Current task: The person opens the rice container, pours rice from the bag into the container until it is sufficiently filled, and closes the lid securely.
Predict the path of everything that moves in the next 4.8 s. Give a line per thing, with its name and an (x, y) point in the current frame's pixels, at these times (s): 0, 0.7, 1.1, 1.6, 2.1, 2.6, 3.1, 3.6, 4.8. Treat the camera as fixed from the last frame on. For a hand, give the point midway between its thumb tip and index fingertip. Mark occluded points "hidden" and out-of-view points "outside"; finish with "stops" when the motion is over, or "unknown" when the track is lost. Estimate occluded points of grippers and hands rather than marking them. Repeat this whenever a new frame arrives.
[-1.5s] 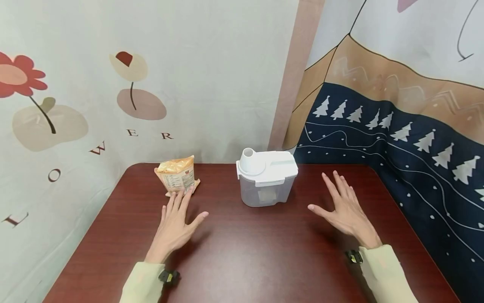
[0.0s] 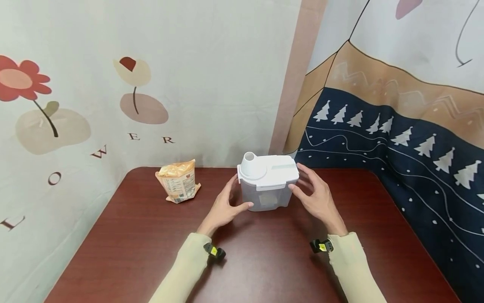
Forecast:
translucent rice container with white lid: (268, 183) (268, 183) (267, 184) (265, 188) (264, 191) (263, 195) stops
left hand: (237, 189) (240, 188) (240, 188) (238, 193) (235, 196) (235, 201) (234, 202) (239, 197) (240, 198)
right hand: (287, 175) (288, 175) (287, 177) (285, 183) (284, 187) (285, 194) (285, 197) (279, 197) (253, 207)

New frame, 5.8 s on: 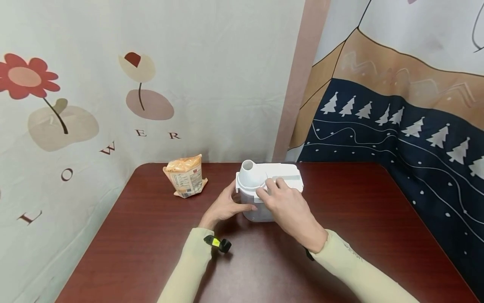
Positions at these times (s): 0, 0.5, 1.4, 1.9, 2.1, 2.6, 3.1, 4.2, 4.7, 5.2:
right hand: (260, 194) (260, 193) (259, 195) (260, 196) (261, 197) (265, 202) (265, 203) (284, 178) (284, 184) (283, 188)

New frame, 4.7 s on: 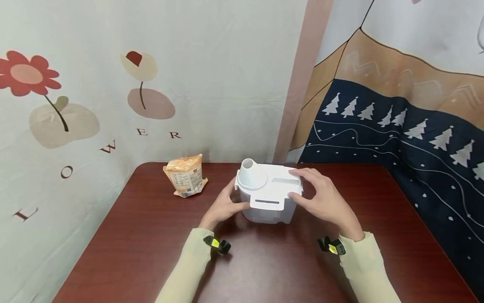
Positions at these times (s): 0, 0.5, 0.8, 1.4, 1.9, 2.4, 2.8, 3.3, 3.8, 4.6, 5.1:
right hand: (284, 184) (282, 189) (286, 180) (288, 184) (287, 189) (284, 195) (284, 197) (285, 195) (284, 197) (274, 204) (273, 202)

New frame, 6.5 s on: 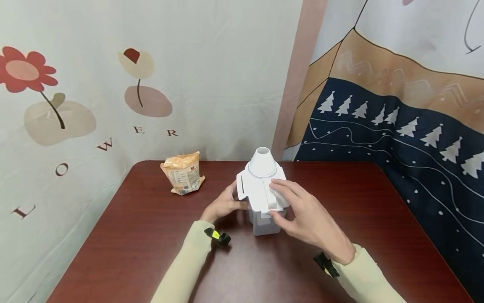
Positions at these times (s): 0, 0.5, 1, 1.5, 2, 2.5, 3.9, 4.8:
left hand: (244, 191) (244, 192) (245, 192) (244, 192) (244, 192) (244, 192) (247, 201) (243, 197)
right hand: (263, 201) (260, 205) (258, 205) (258, 204) (259, 209) (258, 211) (271, 187) (266, 192)

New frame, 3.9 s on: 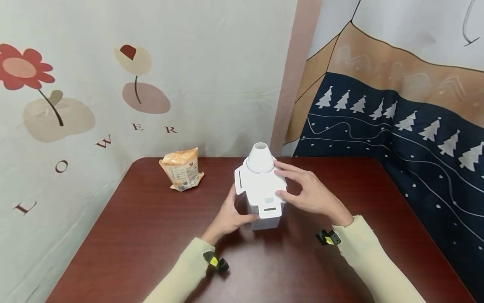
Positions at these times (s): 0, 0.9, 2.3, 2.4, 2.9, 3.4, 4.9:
left hand: (246, 197) (242, 193) (237, 200) (237, 199) (238, 200) (246, 207) (239, 193)
right hand: (269, 182) (264, 187) (271, 160) (273, 162) (276, 160) (274, 158) (278, 162)

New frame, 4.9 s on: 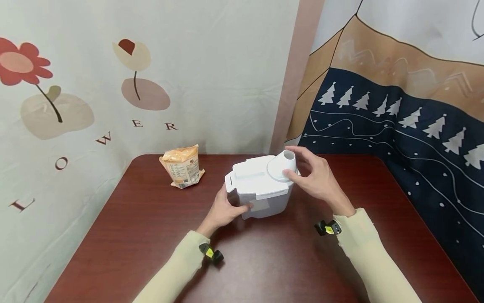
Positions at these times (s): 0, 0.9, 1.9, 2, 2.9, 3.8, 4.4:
right hand: (279, 160) (279, 163) (251, 193) (252, 192) (250, 190) (249, 196) (259, 183)

